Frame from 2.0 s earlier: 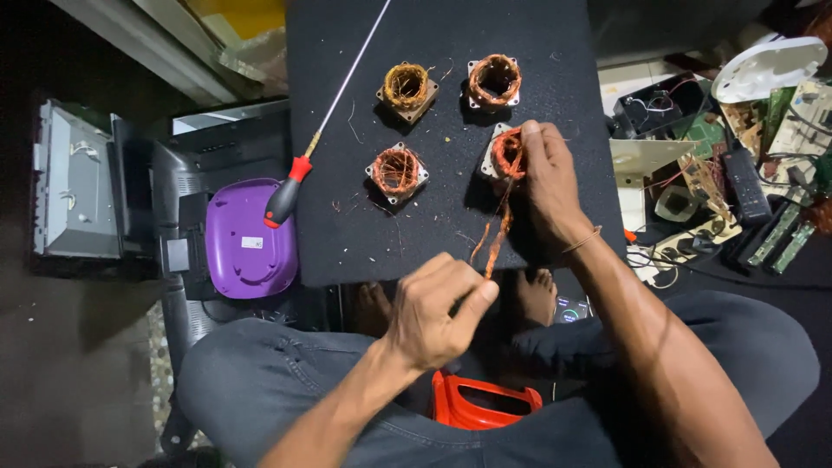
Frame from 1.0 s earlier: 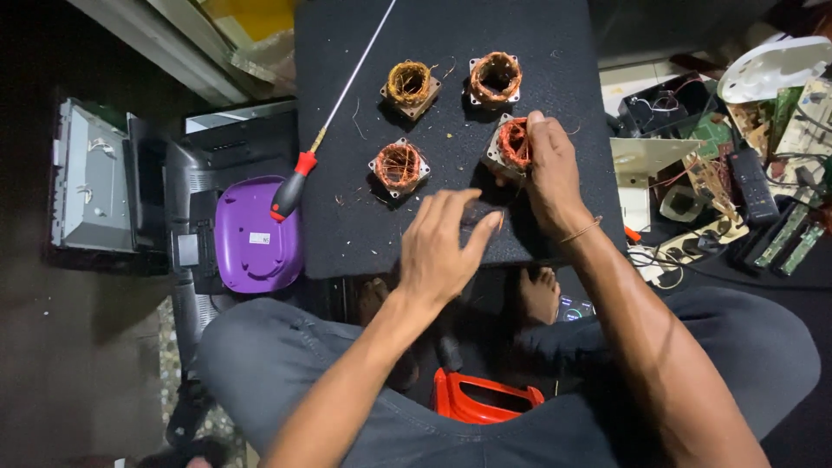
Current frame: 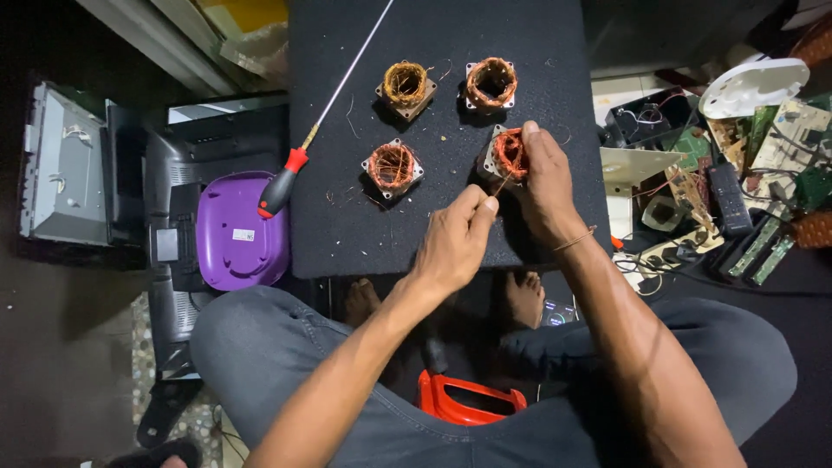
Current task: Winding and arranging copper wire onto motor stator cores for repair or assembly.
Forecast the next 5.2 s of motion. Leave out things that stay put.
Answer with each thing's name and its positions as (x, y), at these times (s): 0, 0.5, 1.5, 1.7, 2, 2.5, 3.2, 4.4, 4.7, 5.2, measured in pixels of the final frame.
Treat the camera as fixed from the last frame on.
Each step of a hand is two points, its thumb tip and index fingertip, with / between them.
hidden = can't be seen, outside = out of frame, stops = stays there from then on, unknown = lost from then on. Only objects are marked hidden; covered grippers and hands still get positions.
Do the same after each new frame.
stator core with reddish copper windings: (507, 156) (509, 168) (493, 186) (484, 178) (482, 173) (483, 175) (499, 169) (507, 163) stops
loose copper wire bundle: (497, 192) (464, 265) (469, 264) (475, 260) (476, 242) (478, 207) (488, 294) (504, 289) (504, 289) (479, 297)
left hand: (491, 202)/(489, 222) (500, 193)/(473, 161) (500, 186)/(489, 188) (499, 203)/(479, 193) (482, 210)/(479, 206) (467, 224)/(475, 207) (479, 359)/(491, 351) (468, 240)/(447, 210) (521, 203)/(497, 204) (500, 182)/(512, 198)
right hand: (532, 128)/(518, 151) (526, 128)/(506, 154) (490, 215)/(492, 160) (498, 203)/(487, 147) (489, 196)/(487, 147) (489, 190)/(488, 142) (507, 163)/(501, 140) (511, 151)/(503, 126) (511, 155)/(507, 127) (509, 168)/(504, 133)

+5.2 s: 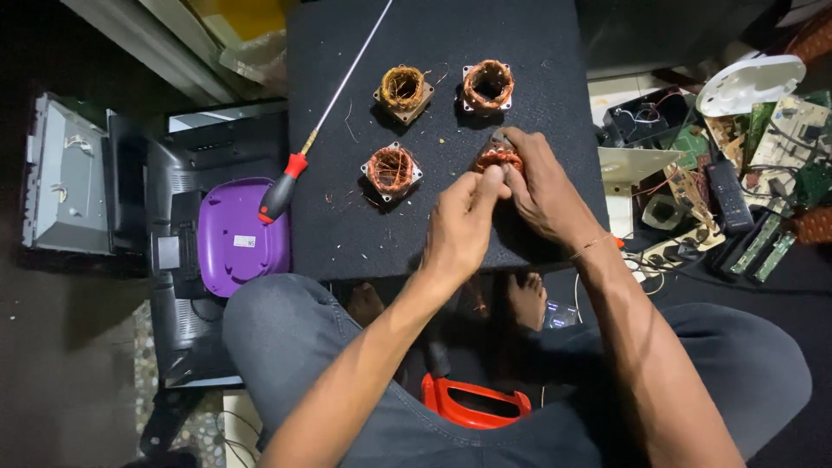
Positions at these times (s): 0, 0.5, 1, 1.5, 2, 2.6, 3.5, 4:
stator core with reddish copper windings: (498, 159) (497, 168) (501, 165) (499, 163) (506, 160) (513, 174) (505, 185) (504, 186)
loose copper wire bundle: (477, 294) (454, 300) (460, 310) (464, 312) (464, 311) (449, 292) (461, 292) (463, 277)
left hand: (496, 179)/(509, 195) (468, 192)/(485, 202) (483, 202)/(489, 215) (480, 210)/(484, 207) (492, 198)/(491, 208) (498, 197)/(479, 180) (496, 196)/(492, 198) (502, 194)/(495, 198)
right hand: (505, 166)/(499, 131) (503, 165)/(498, 128) (509, 161)/(498, 127) (487, 169)/(503, 127) (506, 153)/(505, 135) (524, 150)/(511, 164) (508, 146)/(516, 151) (498, 216)/(504, 152)

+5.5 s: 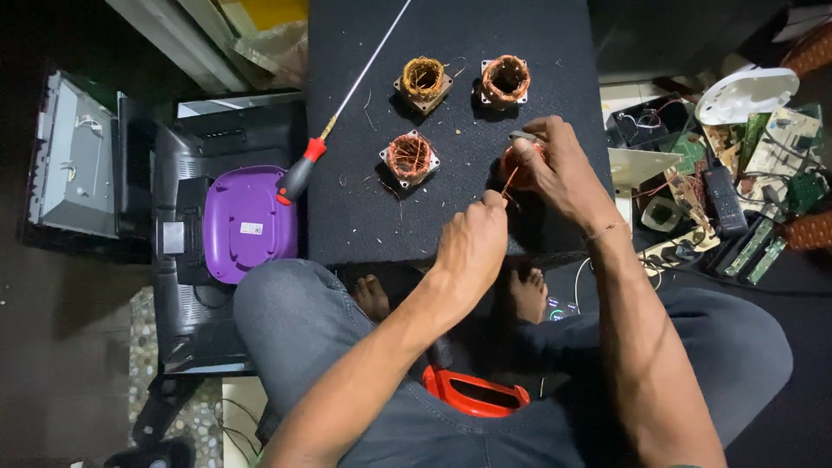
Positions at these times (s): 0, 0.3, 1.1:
stator core with reddish copper windings: (523, 161) (526, 159) (534, 146)
loose copper wire bundle: (507, 189) (508, 200) (504, 297)
left hand: (500, 206)/(493, 214) (500, 222)/(495, 223) (482, 365)/(493, 356)
right hand: (509, 141)/(522, 128) (530, 127)/(525, 130) (544, 108)/(555, 141)

